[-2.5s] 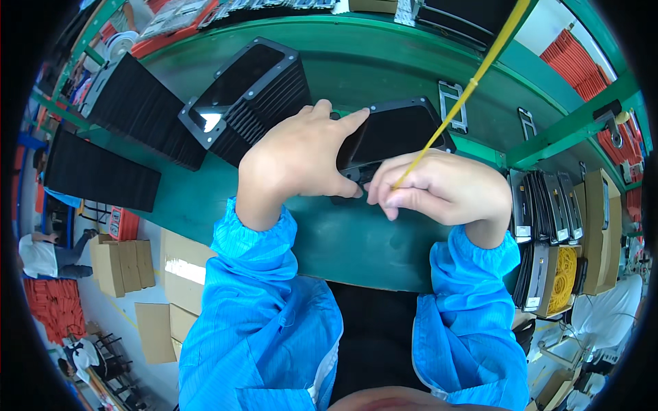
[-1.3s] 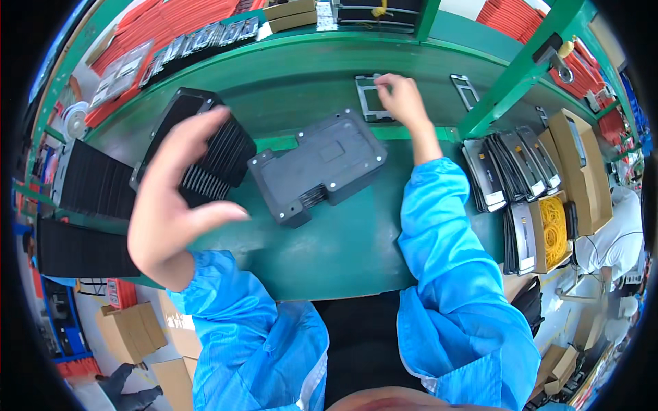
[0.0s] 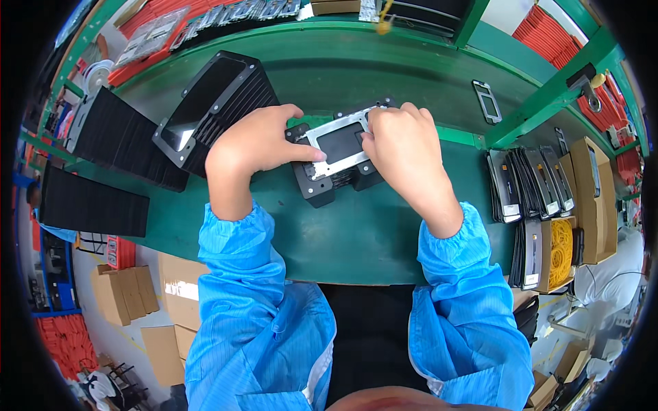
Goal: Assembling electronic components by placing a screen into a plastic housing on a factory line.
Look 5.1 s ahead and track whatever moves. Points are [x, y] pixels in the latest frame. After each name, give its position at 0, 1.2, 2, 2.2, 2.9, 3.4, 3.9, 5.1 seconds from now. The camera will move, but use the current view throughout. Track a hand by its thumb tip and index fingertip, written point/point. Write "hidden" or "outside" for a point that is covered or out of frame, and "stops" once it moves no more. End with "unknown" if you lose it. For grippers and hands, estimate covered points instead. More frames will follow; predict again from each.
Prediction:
silver phone housing frame: [343, 143] [352, 142] [391, 136] [391, 136] [391, 136] [391, 136] [391, 136] hidden
black phone screen with silver back: hidden hidden [505, 123] [451, 148] [382, 89] [372, 93] [364, 125] [361, 136]
left hand: [318, 158]/[294, 117] [293, 166]/[291, 111] [384, 211]/[402, 87] [408, 197]/[417, 62] [371, 195]/[395, 120] [317, 143]/[328, 76] [353, 151]/[348, 97] [345, 166]/[336, 118]
right hand: [370, 135]/[379, 135] [484, 157]/[489, 159] [517, 115]/[528, 129] [439, 162]/[474, 145] [397, 183]/[402, 131] [431, 129]/[421, 112] [407, 100]/[412, 99] [385, 132]/[399, 129]

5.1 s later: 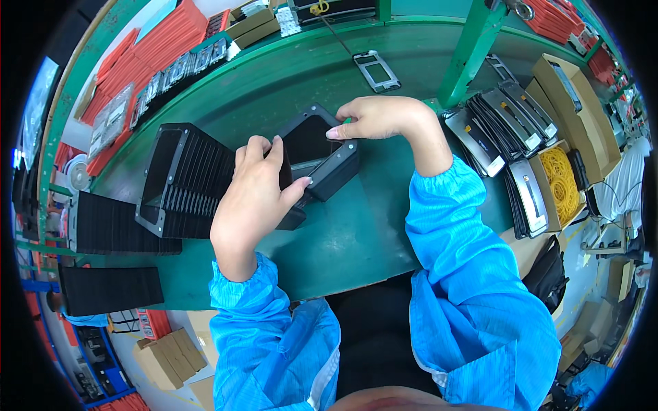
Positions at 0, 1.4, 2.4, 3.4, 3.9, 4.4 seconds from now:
metal pick tool on yellow cord: [335, 36] [335, 36] [311, 211] [289, 153] [325, 65] [310, 36]
black plastic jig tray: [309, 159] [297, 165] [298, 165] [168, 187] [160, 169] [163, 161]
silver phone housing frame: [376, 71] [376, 71] [376, 71] [376, 71] [376, 71] [314, 86]
black phone screen with silver back: [306, 149] [296, 159] [302, 157] [168, 184] [157, 166] [160, 157]
left hand: [299, 183]/[276, 143] [258, 198]/[250, 161] [289, 225]/[266, 152] [180, 241]/[139, 188] [179, 200]/[137, 174] [195, 192]/[149, 161]
right hand: [327, 136]/[345, 126] [348, 58]/[343, 19] [312, 218]/[322, 215] [337, 183]/[337, 192] [354, 34]/[322, 57] [328, 80]/[325, 76]

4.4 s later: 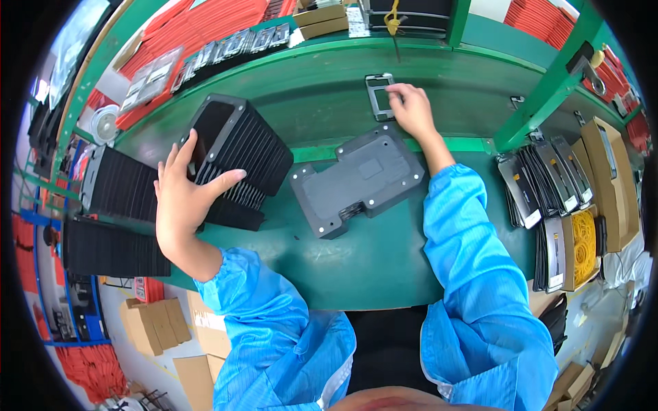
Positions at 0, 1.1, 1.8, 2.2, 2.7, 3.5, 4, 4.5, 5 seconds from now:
black plastic jig tray: [213, 134] [205, 147] stops
silver phone housing frame: [381, 97] [363, 156] [354, 177] [350, 172] [362, 173] [373, 175] [381, 177] stops
black phone screen with silver back: [210, 128] [202, 143] stops
black phone screen with silver back: hidden hidden [518, 195] [518, 195] [516, 192] [363, 148] [355, 136] [383, 159] [385, 159]
left hand: [242, 176]/[195, 129] [304, 156]/[302, 143] [328, 192]/[309, 148] [327, 199]/[315, 142] [330, 193]/[323, 128] [260, 211]/[373, 159] [332, 181]/[330, 117] [357, 193]/[353, 129] [367, 189]/[365, 130]
right hand: [396, 95]/[393, 89] [389, 147]/[400, 142] [379, 176]/[387, 154] [376, 163]/[389, 105] [511, 202]/[516, 190] [384, 254]/[340, 207] [439, 136]/[432, 117] [413, 133]/[415, 124] [400, 135]/[413, 143]

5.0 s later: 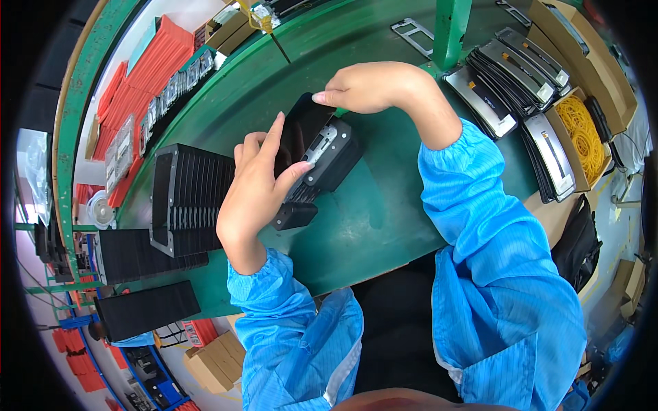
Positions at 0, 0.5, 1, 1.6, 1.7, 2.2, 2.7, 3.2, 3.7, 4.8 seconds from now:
black plastic jig tray: [316, 164] [316, 164] [316, 164] [316, 164] [316, 164] [316, 164] [316, 164] [316, 164] [316, 164] [287, 168]
black phone screen with silver back: [301, 136] [302, 145] [302, 146] [299, 145] [301, 144] [302, 144] [302, 145] [307, 137] [308, 138] [289, 158]
left hand: [306, 169]/[281, 118] [302, 186]/[280, 134] [301, 185]/[283, 139] [300, 181]/[283, 141] [300, 180]/[282, 142] [299, 178]/[283, 144] [300, 182]/[283, 142] [336, 149]/[302, 112] [337, 162]/[300, 111] [283, 205]/[252, 176]
right hand: [315, 105]/[339, 105] [320, 135]/[342, 118] [320, 134]/[346, 117] [320, 133]/[355, 122] [320, 133]/[354, 122] [319, 134]/[350, 125] [319, 134]/[351, 125] [321, 134]/[351, 126] [319, 135]/[351, 127] [325, 130]/[353, 121]

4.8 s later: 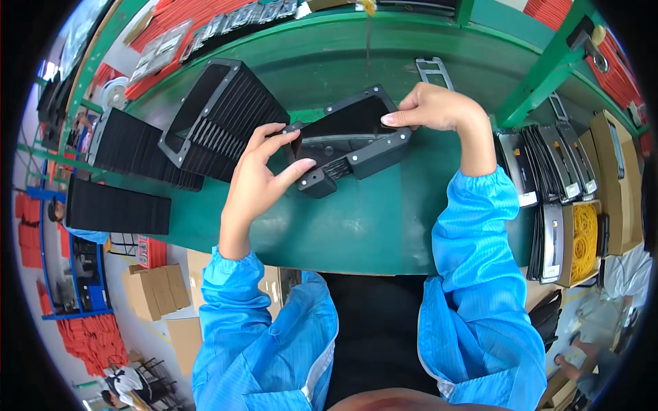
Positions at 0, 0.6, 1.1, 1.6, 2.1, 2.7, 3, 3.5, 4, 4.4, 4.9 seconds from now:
metal pick tool on yellow cord: [368, 38] [338, 176] [341, 186] [384, 156] [405, 88] [406, 41] stops
black plastic jig tray: [344, 139] [336, 141] [345, 137] [268, 112] [191, 109] [204, 101] [197, 108] [202, 105] [192, 109] stops
silver phone housing frame: [435, 75] [435, 75] [435, 75] [435, 75] [435, 75] [404, 82] [395, 83] [412, 67] [338, 138] [328, 141] [383, 132]
black phone screen with silver back: [342, 130] [331, 133] [340, 131] [261, 108] [185, 106] [198, 95] [193, 102] [197, 100] [190, 104] stops
left hand: [310, 171]/[294, 129] [314, 183]/[308, 134] [326, 180]/[310, 133] [276, 168]/[248, 118] [193, 152]/[172, 132] [195, 152]/[176, 129] [188, 154]/[171, 131] [194, 145]/[175, 125] [267, 188]/[241, 169] [340, 167]/[311, 140] [381, 207]/[392, 187]
right hand: [382, 123]/[406, 128] [332, 160]/[351, 184] [328, 218]/[347, 208] [366, 163]/[386, 179] [482, 37]/[399, 67] [410, 59]/[407, 58] [398, 68]/[396, 64] [427, 68]/[432, 68] [361, 130]/[374, 128] [350, 134]/[365, 132] [510, 175]/[518, 165]

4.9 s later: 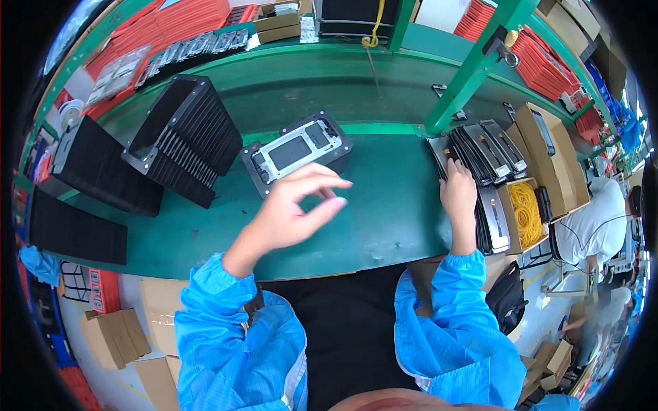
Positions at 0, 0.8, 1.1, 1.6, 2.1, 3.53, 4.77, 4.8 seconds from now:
black phone screen with silver back: [445, 159] [332, 140] [308, 117] [298, 133] [314, 131] [303, 143] [295, 145] [296, 146]
left hand: [334, 202]/[342, 184] [296, 164]/[348, 157] [274, 159]/[317, 135] [286, 163]/[257, 116] [300, 160]/[275, 109] [261, 184]/[249, 152] [273, 175]/[263, 150] [272, 177]/[263, 150]
right hand: [442, 172]/[448, 162] [348, 161]/[334, 143] [385, 152]/[360, 136] [342, 116]/[319, 106] [334, 120]/[312, 110] [331, 140]/[311, 109] [354, 80]/[339, 72] [349, 72]/[333, 64]

